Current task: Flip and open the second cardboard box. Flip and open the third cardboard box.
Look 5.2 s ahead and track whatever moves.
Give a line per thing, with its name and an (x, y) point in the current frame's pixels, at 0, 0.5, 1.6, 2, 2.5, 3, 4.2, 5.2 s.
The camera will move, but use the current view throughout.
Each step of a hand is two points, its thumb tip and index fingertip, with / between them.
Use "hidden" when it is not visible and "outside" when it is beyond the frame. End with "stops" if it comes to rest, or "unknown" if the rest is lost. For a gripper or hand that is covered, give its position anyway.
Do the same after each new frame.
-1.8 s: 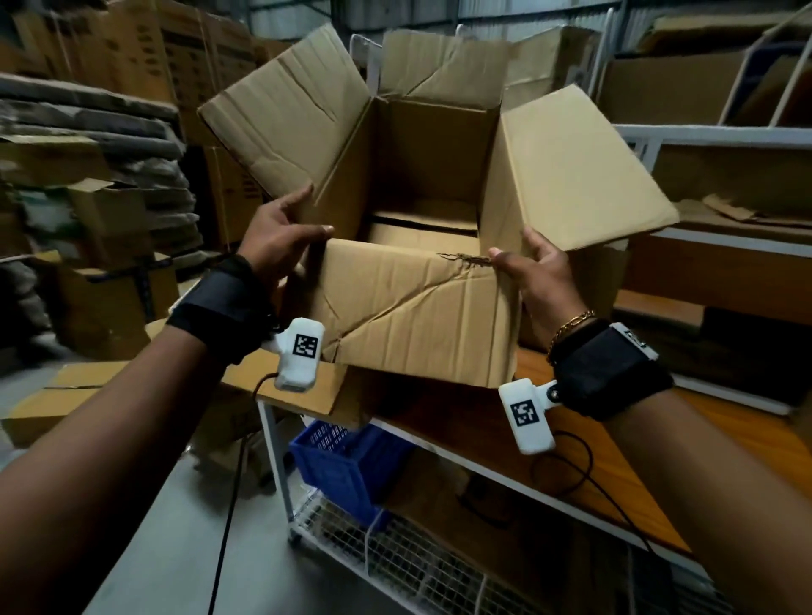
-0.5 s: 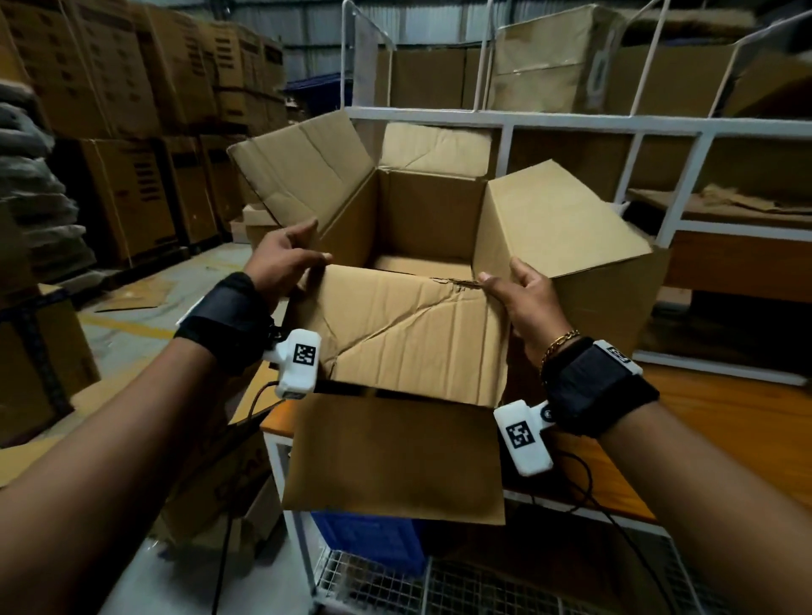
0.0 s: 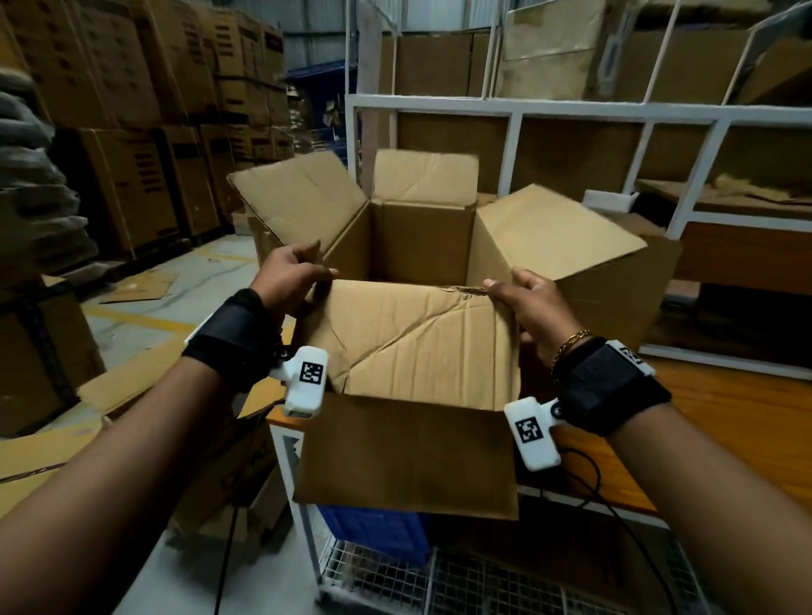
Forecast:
large creased cardboard box: (416, 281) (412, 337) (419, 353) (426, 357) (626, 332) stops
left hand: (335, 271)/(320, 240) (343, 328)/(320, 302) (390, 406)/(362, 369) (392, 397)/(365, 366) (614, 378)/(578, 317) outside outside outside
right hand: (487, 277)/(513, 265) (474, 337)/(495, 321) (465, 407)/(487, 369) (485, 396)/(505, 350) (692, 414)/(712, 366) outside outside outside

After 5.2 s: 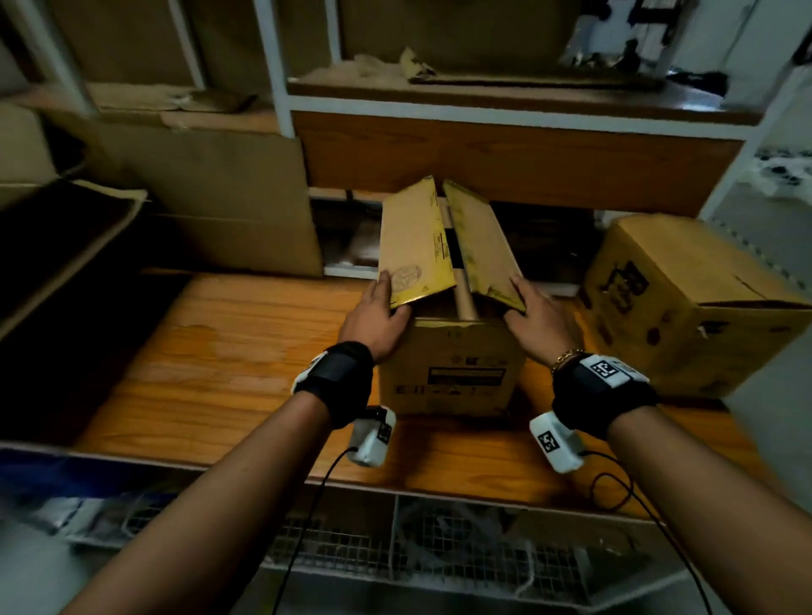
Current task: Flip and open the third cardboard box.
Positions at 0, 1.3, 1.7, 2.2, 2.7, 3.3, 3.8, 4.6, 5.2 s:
medium cardboard box with yellow tape: (450, 304) (291, 307) (297, 313) (297, 312) (295, 321) (274, 318) (268, 321) (282, 304) (289, 309)
left hand: (404, 301)/(383, 263) (136, 307)/(53, 251) (169, 318)/(162, 308) (101, 285)/(145, 295) (201, 367)/(186, 326) (173, 347)/(197, 324) (183, 331)/(194, 358) (134, 320)/(134, 286) (224, 339)/(223, 310)
right hand: (504, 309)/(511, 273) (358, 293)/(376, 244) (300, 309)/(333, 282) (312, 210)/(315, 252) (284, 366)/(304, 329) (256, 334)/(246, 335) (219, 361)/(257, 329) (266, 355)/(312, 345) (303, 320)/(331, 311)

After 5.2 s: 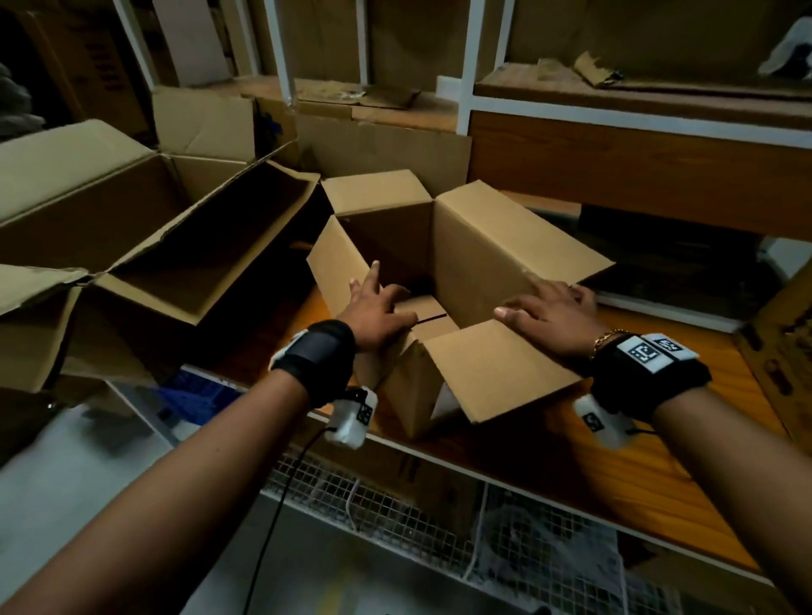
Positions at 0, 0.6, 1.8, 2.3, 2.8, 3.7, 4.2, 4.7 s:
medium cardboard box with yellow tape: (438, 298) (427, 311) (152, 91) outside outside outside outside outside
left hand: (416, 318)/(410, 291) (404, 335)/(375, 304) (122, 157)/(49, 71) outside outside outside outside outside/(37, 215)
right hand: (497, 312)/(506, 307) (510, 312)/(527, 279) (335, 138)/(382, 36) (9, 58)/outside outside (52, 225)/(118, 213) (18, 197)/(73, 197) (18, 232)/(121, 218)

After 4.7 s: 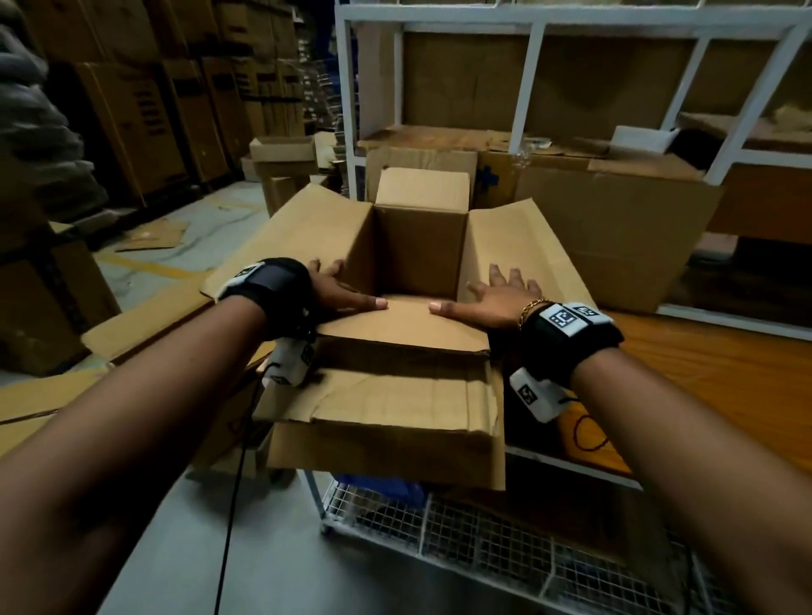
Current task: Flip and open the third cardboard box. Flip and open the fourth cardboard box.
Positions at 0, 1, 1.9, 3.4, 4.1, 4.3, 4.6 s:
medium cardboard box with yellow tape: (412, 273) (397, 223) stops
left hand: (387, 308)/(355, 281) outside/(803, 280) outside outside outside outside outside
right hand: (433, 308)/(469, 284) outside outside outside outside outside outside

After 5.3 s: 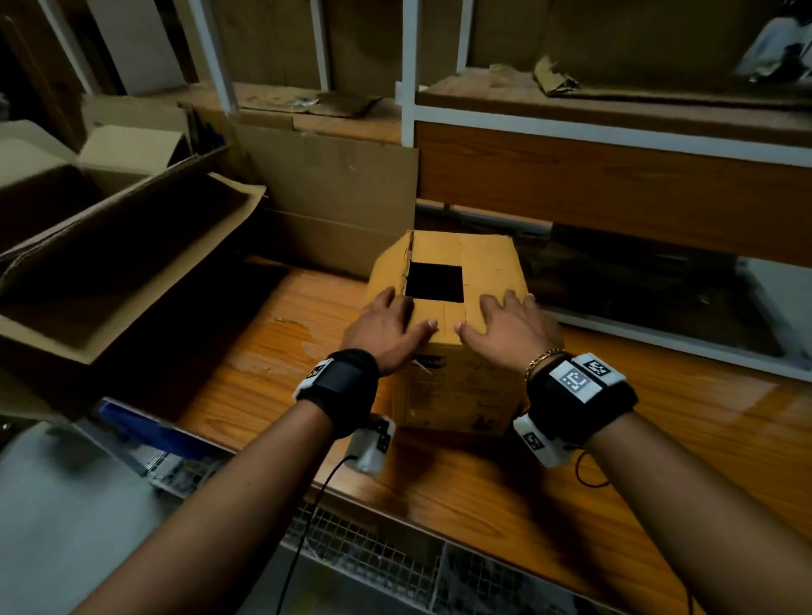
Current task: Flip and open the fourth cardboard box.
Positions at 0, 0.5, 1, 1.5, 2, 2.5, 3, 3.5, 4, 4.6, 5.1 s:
small yellow-brown printed cardboard box: (454, 332) (466, 328) (469, 331) (473, 334) (476, 329) (485, 328) (469, 345) (492, 377) (496, 394) (524, 409) (435, 372)
left hand: (432, 319)/(412, 294) (424, 319)/(413, 297) (433, 312)/(418, 288) (443, 361)/(431, 326) (460, 330)/(454, 339) (466, 346)/(442, 357) (445, 335)/(418, 308) (456, 365)/(430, 325) (435, 378)/(415, 351) (456, 376)/(448, 342) (375, 370)/(344, 316)
right hand: (457, 325)/(484, 303) (557, 290)/(556, 285) (493, 314)/(504, 315) (518, 395)/(514, 366) (456, 347)/(456, 363) (547, 308)/(574, 269) (527, 302)/(548, 267) (523, 368)/(543, 325) (558, 406)/(564, 392) (606, 406)/(610, 383) (515, 368)/(542, 319)

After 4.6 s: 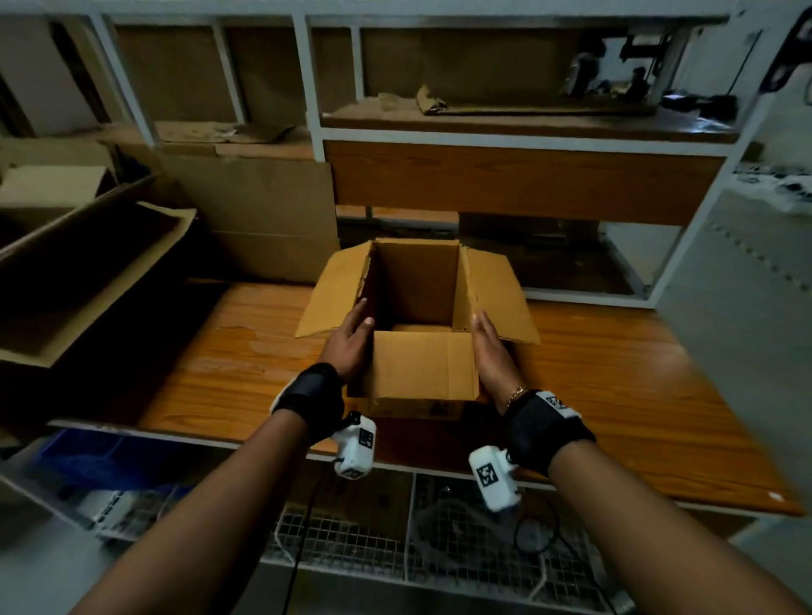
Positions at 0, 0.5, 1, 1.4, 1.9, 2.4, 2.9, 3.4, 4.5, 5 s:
small yellow-brown printed cardboard box: (419, 323) (351, 299) (58, 149) outside outside outside outside outside outside outside
left hand: (372, 316)/(365, 297) (307, 312)/(279, 281) outside outside outside outside outside outside outside outside
right hand: (472, 313)/(481, 304) (407, 294)/(423, 262) (152, 170)/(174, 114) outside outside outside outside outside outside outside

